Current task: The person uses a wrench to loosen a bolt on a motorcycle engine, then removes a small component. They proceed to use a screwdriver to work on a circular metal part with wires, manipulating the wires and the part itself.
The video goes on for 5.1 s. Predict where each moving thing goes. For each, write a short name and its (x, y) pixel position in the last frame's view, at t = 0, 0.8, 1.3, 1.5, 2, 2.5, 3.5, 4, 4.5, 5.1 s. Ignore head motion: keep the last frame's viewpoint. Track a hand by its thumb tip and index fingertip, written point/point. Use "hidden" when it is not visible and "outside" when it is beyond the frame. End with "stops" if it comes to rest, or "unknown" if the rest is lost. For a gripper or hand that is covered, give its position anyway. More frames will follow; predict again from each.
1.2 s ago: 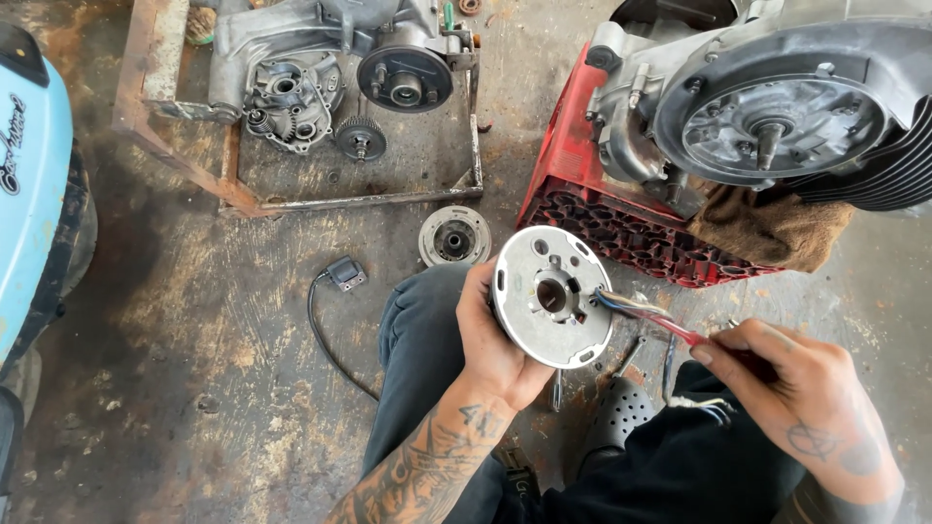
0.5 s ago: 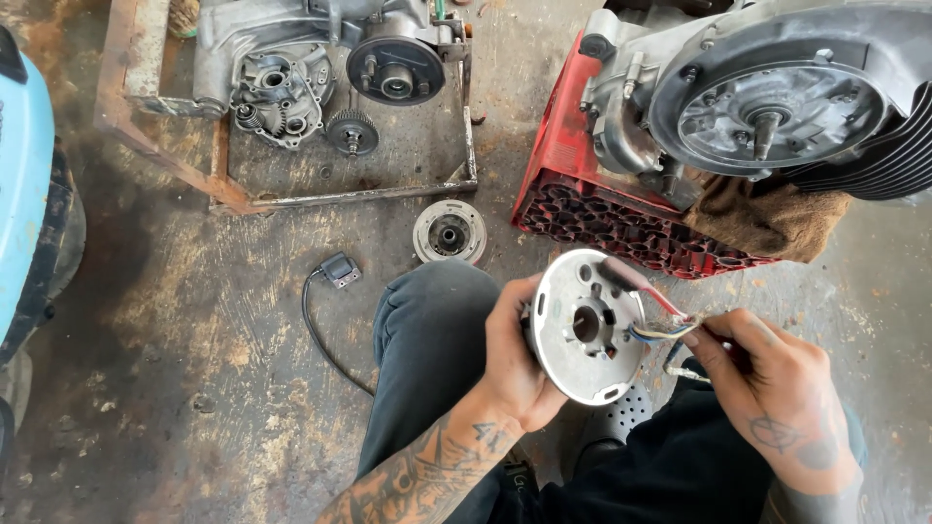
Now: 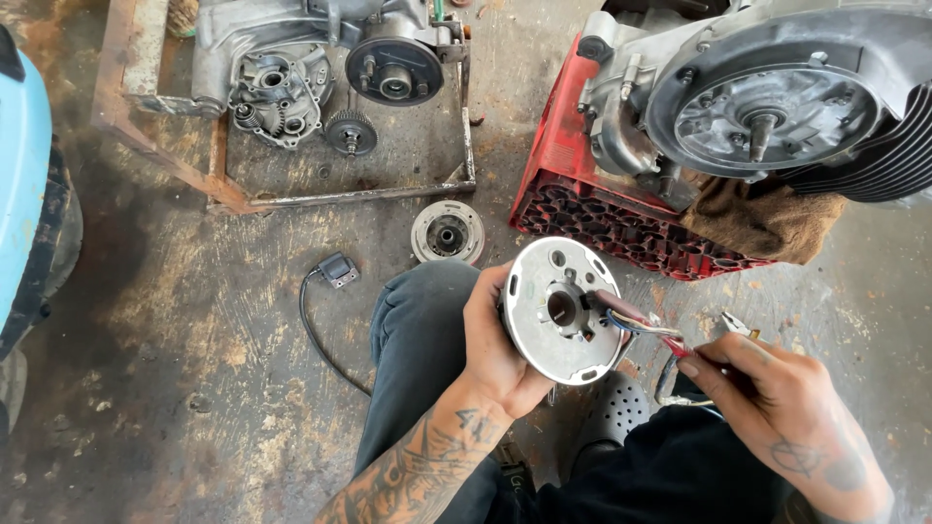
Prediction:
round silver stator plate with wires: (562, 310) (565, 310) (581, 322) (592, 333) (614, 354) (600, 333) (583, 325) (584, 321) (576, 310) (566, 308)
red toothbrush: (663, 338) (688, 351) (643, 378) (638, 376) (647, 321) (620, 332) (626, 317) (614, 343) (605, 329) (612, 314)
left hand: (510, 269)/(565, 268) (513, 267)/(571, 265) (533, 275)/(592, 279) (547, 286)/(606, 293) (573, 297)/(620, 319) (555, 280)/(607, 294) (541, 278)/(598, 282) (540, 273)/(595, 282) (534, 266)/(582, 273) (526, 266)/(568, 270)
right hand: (693, 374)/(704, 373) (730, 401)/(733, 391) (676, 412)/(686, 398) (669, 408)/(678, 395) (673, 352)/(683, 345) (651, 363)/(660, 355) (654, 351)/(664, 347) (645, 368)/(654, 362) (640, 356)/(649, 352) (646, 339)/(658, 346)

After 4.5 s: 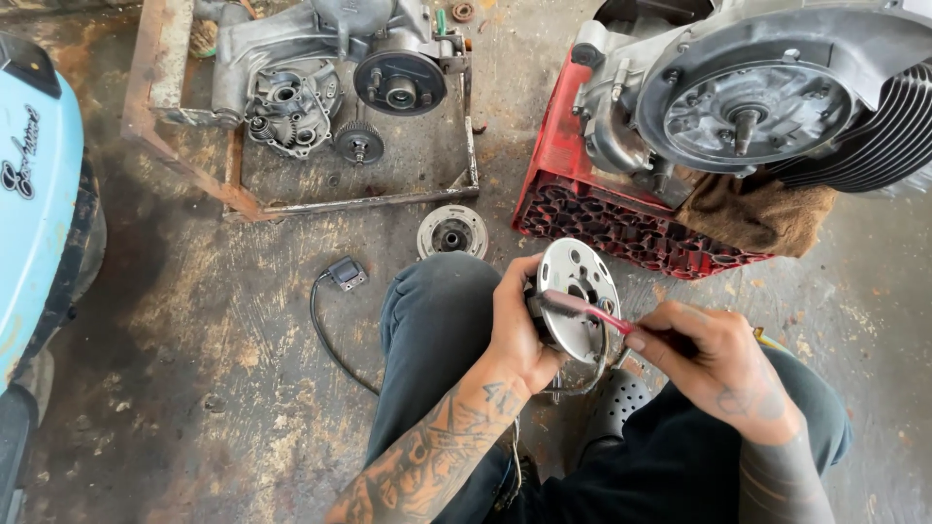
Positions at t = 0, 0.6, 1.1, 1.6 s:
round silver stator plate with wires: (575, 300) (566, 298) (552, 305) (507, 303)
red toothbrush: (604, 317) (610, 302) (601, 280) (622, 285)
left hand: (534, 259)/(581, 266) (527, 258)/(567, 263) (521, 256)/(543, 269) (470, 270)/(501, 259)
right hand: (638, 342)/(646, 338) (643, 325)/(655, 331) (633, 303)/(651, 305) (650, 306)/(674, 307)

